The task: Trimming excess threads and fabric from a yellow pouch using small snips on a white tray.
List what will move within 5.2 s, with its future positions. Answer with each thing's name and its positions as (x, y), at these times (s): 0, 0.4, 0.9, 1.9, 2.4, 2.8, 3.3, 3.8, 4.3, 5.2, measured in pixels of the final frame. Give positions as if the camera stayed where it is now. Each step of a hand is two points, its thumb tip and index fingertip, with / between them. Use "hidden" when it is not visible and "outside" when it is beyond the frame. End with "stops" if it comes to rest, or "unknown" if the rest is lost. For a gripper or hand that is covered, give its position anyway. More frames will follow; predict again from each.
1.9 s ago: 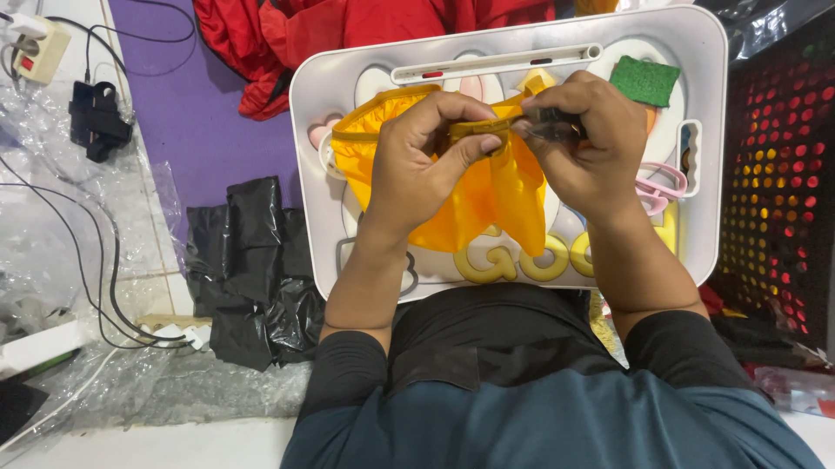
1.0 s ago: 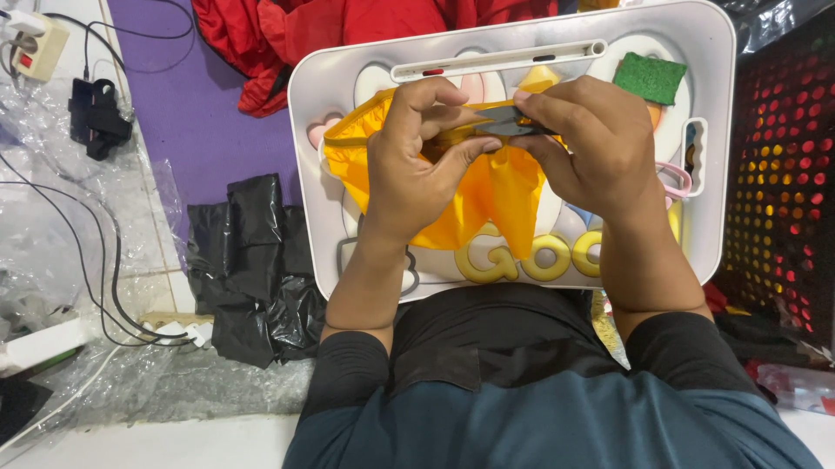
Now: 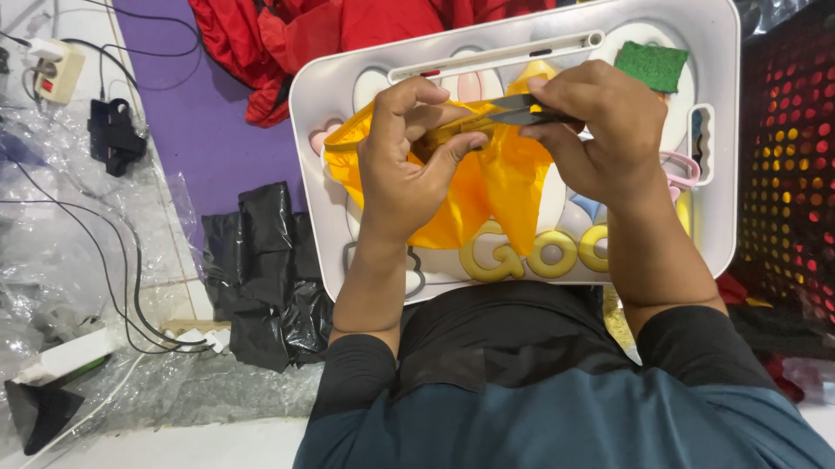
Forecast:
yellow fabric pouch: (463, 167) (463, 166) (463, 166) (505, 136) (493, 143) (491, 153) (481, 165) (472, 159) stops
small black thread snips: (528, 111) (496, 120) (500, 122) (571, 165) (564, 168) (554, 117) (524, 122) (513, 125) (497, 130) (499, 127)
left hand: (483, 134)/(441, 102) (484, 139)/(444, 102) (476, 134)/(452, 104) (478, 135)/(487, 131) (519, 182)/(511, 128) (502, 161)/(494, 109) (490, 153)/(473, 113) (481, 137)/(457, 115) stops
right hand: (524, 122)/(540, 92) (507, 128)/(505, 98) (508, 132)/(513, 105) (558, 115)/(571, 129) (536, 138)/(561, 139) (533, 134)/(541, 98) (514, 144)/(502, 101) (514, 142)/(525, 104) (509, 145)/(513, 110) (506, 138)/(516, 110)

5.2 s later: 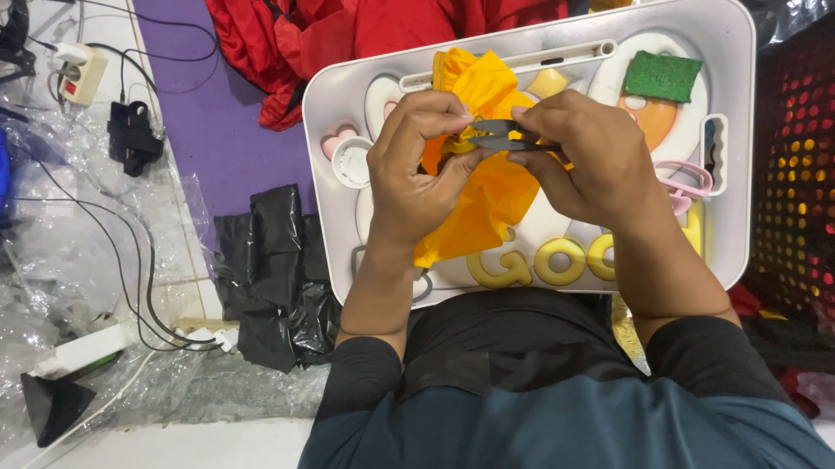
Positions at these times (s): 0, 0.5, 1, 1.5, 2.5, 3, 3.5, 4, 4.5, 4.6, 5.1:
small black thread snips: (509, 135) (505, 137) (528, 127) (503, 137) (505, 138) (510, 139) (508, 140) (512, 141) (550, 123) (557, 136) (551, 124)
left hand: (489, 141)/(464, 124) (486, 138)/(465, 126) (492, 145)/(464, 128) (489, 142)/(462, 127) (492, 144)/(466, 124) (494, 149)/(465, 127) (493, 146)/(468, 128) (495, 153)/(466, 131) (502, 166)/(481, 126) (505, 172)/(492, 128) (492, 148)/(468, 120)
right hand: (516, 146)/(526, 119) (515, 148)/(522, 122) (521, 143)/(539, 109) (509, 146)/(519, 124) (510, 146)/(520, 127) (506, 156)/(524, 122) (508, 151)/(524, 128) (513, 155)/(531, 126) (547, 143)/(552, 100) (526, 142)/(538, 104) (538, 143)/(556, 97)

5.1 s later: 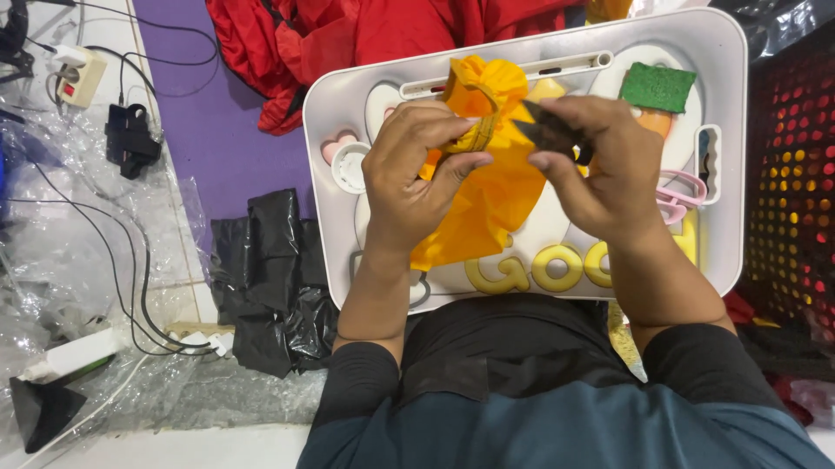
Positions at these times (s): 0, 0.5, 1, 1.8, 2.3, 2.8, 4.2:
yellow fabric pouch: (483, 167) (475, 170) (473, 172) (474, 171) (472, 170) (470, 169) (479, 189)
small black thread snips: (551, 132) (507, 150) (505, 149) (502, 148) (522, 140) (508, 146) (564, 146)
left hand: (493, 155)/(470, 127) (479, 141)/(460, 147) (468, 141)/(461, 152) (461, 140)/(457, 151) (477, 141)/(459, 150) (482, 140)/(463, 150) (485, 148)/(491, 158)
right hand: (538, 150)/(556, 106) (505, 167)/(518, 129) (505, 163)/(516, 130) (504, 161)/(515, 128) (516, 162)/(532, 120) (508, 154)/(509, 122) (525, 144)/(526, 145)

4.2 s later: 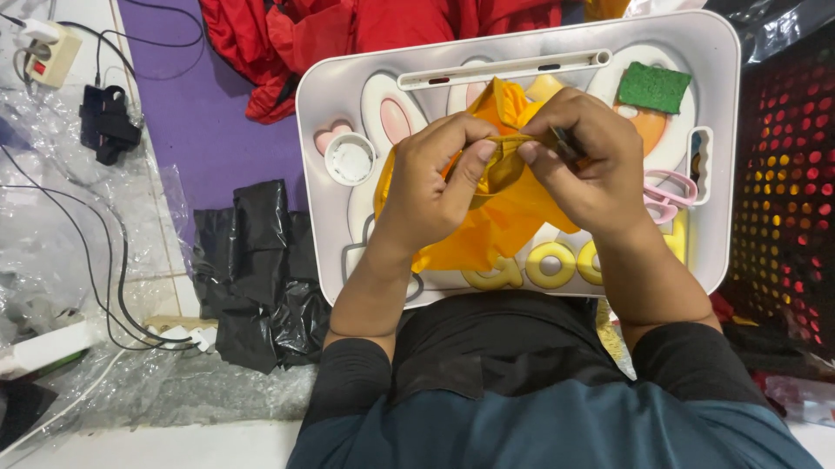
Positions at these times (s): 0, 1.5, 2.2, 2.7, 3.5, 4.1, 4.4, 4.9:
yellow fabric pouch: (480, 185) (481, 168) (477, 161) (476, 162) (485, 158) (481, 172) (480, 180) (492, 165)
small black thread snips: (566, 143) (517, 129) (517, 134) (511, 133) (557, 155) (569, 103) (557, 103) (592, 74)
left hand: (489, 143)/(494, 153) (481, 125)/(481, 113) (470, 121)/(480, 113) (475, 122)/(482, 117) (477, 130)/(488, 139) (462, 135)/(470, 144) (453, 136)/(462, 144) (479, 144)/(479, 104)
right hand: (527, 140)/(528, 141) (518, 144)/(524, 112) (521, 147)/(522, 119) (517, 147)/(517, 112) (531, 139)/(537, 137) (538, 109)/(550, 111) (527, 118)/(542, 120) (561, 87)/(571, 91)

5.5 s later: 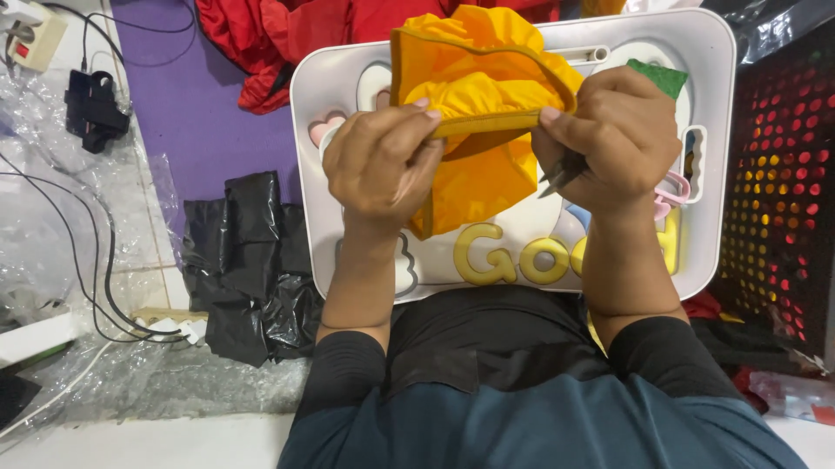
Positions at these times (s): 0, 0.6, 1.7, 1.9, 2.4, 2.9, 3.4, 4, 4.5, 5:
yellow fabric pouch: (478, 125) (489, 148) (504, 146) (497, 150) (493, 160) (482, 155) (470, 151) (492, 111) (493, 145) (490, 150)
small black thread snips: (565, 169) (592, 149) (644, 91) (630, 98) (592, 96) (616, 77) (561, 143) (616, 146) (609, 143) (653, 86)
left hand: (424, 112)/(431, 118) (475, 120)/(474, 113) (474, 156)/(473, 102) (456, 126)/(474, 91) (489, 138)/(483, 115) (472, 131)/(474, 132) (466, 130)/(488, 124) (417, 114)/(415, 144) (450, 112)/(432, 121) (429, 132)/(417, 152)
right hand: (543, 116)/(556, 125) (555, 101)/(569, 101) (595, 71)/(599, 66) (577, 73)/(562, 69) (538, 90)/(543, 113) (566, 69)/(557, 79) (516, 125)/(517, 102) (606, 64)/(614, 83) (567, 97)/(569, 97) (590, 91)/(582, 94)

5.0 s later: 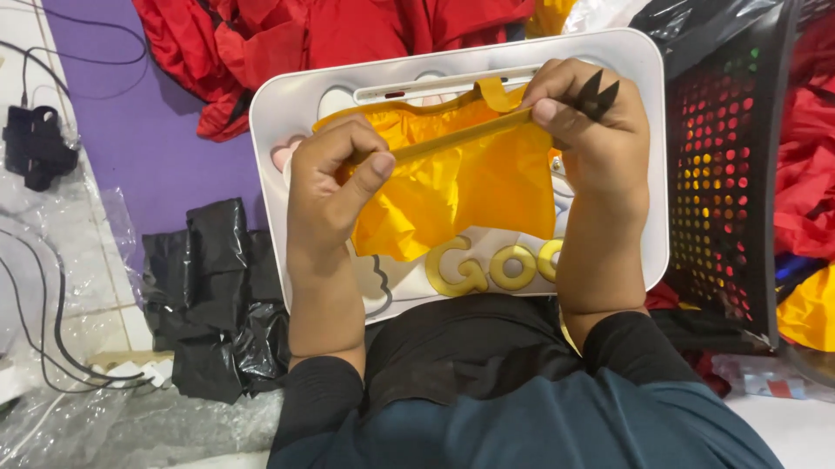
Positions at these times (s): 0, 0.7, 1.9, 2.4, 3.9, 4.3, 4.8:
small black thread snips: (592, 100) (546, 118) (581, 104) (537, 150) (507, 175) (539, 157) (555, 152)
left hand: (390, 154)/(381, 173) (413, 146)/(416, 159) (405, 153)/(399, 173) (441, 156)/(435, 160) (439, 158)/(445, 151) (419, 155)/(412, 158) (412, 158)/(400, 155)
right hand: (537, 107)/(531, 110) (525, 105)/(503, 98) (533, 113)/(540, 125) (489, 130)/(478, 108) (464, 173)/(473, 139) (505, 126)/(510, 130) (515, 116)/(524, 125)

